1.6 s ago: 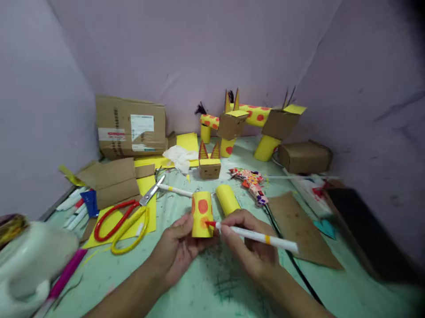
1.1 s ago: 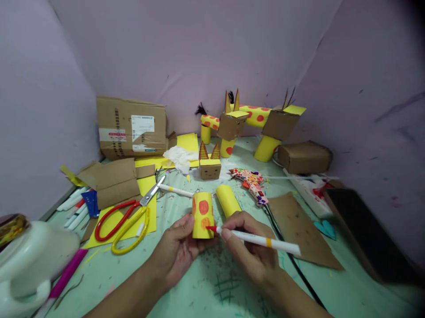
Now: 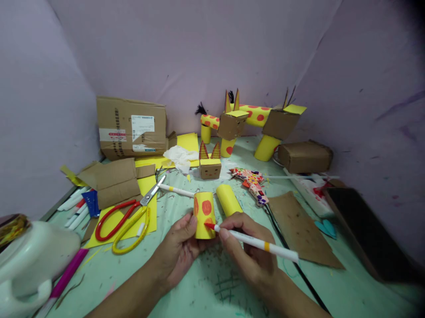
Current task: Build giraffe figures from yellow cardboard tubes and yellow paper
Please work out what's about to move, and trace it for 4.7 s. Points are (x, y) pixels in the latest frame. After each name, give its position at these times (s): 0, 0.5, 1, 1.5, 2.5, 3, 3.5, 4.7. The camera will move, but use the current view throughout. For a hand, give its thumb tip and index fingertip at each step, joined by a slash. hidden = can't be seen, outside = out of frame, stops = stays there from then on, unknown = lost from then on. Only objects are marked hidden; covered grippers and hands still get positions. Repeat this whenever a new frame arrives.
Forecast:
white marker with red tip: (252, 241) (254, 242) (255, 241) (254, 244) (268, 225) (234, 235) (259, 225) (251, 220)
left hand: (202, 217)/(207, 209) (202, 217)/(209, 209) (204, 218)/(208, 209) (203, 218)/(208, 210) (193, 215)/(204, 210) (195, 213)/(204, 202) (195, 214)/(205, 212) (202, 216)/(211, 213)
right hand: (223, 230)/(220, 233) (224, 232)/(222, 239) (225, 230)/(223, 237) (224, 234)/(221, 240) (243, 205)/(236, 198) (217, 226)/(210, 208) (233, 217)/(226, 196) (227, 216)/(218, 219)

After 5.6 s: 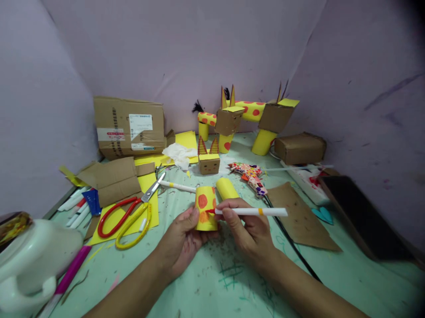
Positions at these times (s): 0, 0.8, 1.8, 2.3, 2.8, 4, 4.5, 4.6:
yellow tube with red spots: (207, 208) (206, 208) (204, 207) (204, 205) (201, 203) (210, 200) stops
white marker with red tip: (247, 212) (248, 210) (247, 215) (267, 206) (248, 214) (263, 210) stops
left hand: (203, 209)/(210, 205) (201, 209)/(209, 204) (204, 209)/(210, 202) (200, 207)/(204, 199) (200, 214)/(203, 195) (206, 233)/(201, 207) (207, 229)/(194, 197) (206, 224)/(197, 201)
right hand: (223, 210)/(217, 210) (224, 209)/(218, 213) (223, 214)/(216, 216) (242, 200)/(232, 207) (224, 208)/(227, 196) (230, 207)/(238, 191) (231, 203)/(243, 193) (233, 203)/(241, 193)

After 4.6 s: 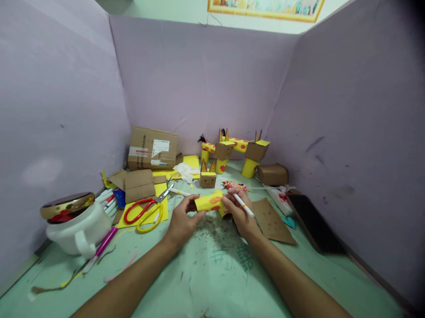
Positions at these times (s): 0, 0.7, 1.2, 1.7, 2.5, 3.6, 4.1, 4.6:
yellow tube with red spots: (209, 202) (206, 209) (192, 198) (190, 197) (191, 209) (197, 207) stops
white marker with red tip: (242, 204) (238, 207) (247, 195) (230, 202) (235, 207) (253, 218) (236, 212) (246, 209)
plain yellow tube: (224, 212) (224, 212) (224, 212) (218, 195) (218, 205) hidden hidden (197, 220)
black pen: hidden hidden (237, 223) hidden hidden (233, 204) (226, 196) (224, 195)
left hand: (206, 211)/(201, 198) (205, 218)/(202, 200) (194, 201)/(186, 191) (193, 200)/(185, 190) (186, 204)/(184, 192) unknown
right hand: (223, 199)/(229, 195) (218, 203)/(225, 200) (231, 190)/(240, 188) (220, 204)/(226, 194) (218, 207)/(231, 199) (244, 217)/(249, 211) (238, 211)/(235, 206) (245, 203)/(241, 204)

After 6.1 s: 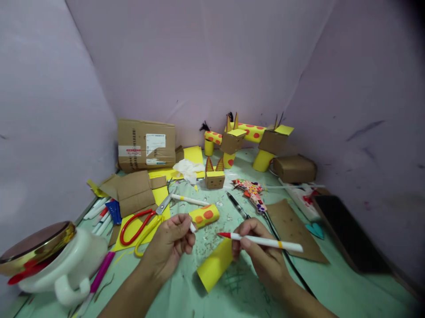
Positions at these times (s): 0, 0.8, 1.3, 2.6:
white marker cap: (193, 227) (209, 244) (212, 246) hidden
left hand: (196, 219)/(191, 223) (212, 246)/(217, 250) (215, 246)/(221, 251) (177, 224)/(183, 215)

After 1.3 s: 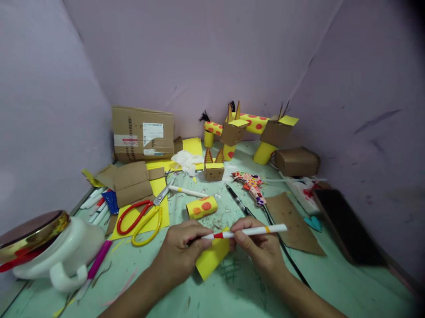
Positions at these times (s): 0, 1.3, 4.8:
left hand: (211, 237)/(217, 242) (173, 215)/(179, 207) unknown

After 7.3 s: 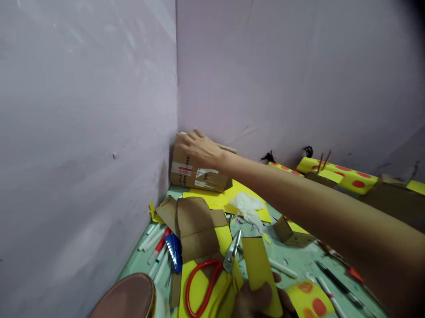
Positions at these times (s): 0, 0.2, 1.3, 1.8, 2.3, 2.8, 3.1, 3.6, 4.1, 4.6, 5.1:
right hand: (193, 157)/(179, 149) (211, 158)/(198, 148) outside outside outside outside outside outside outside outside outside

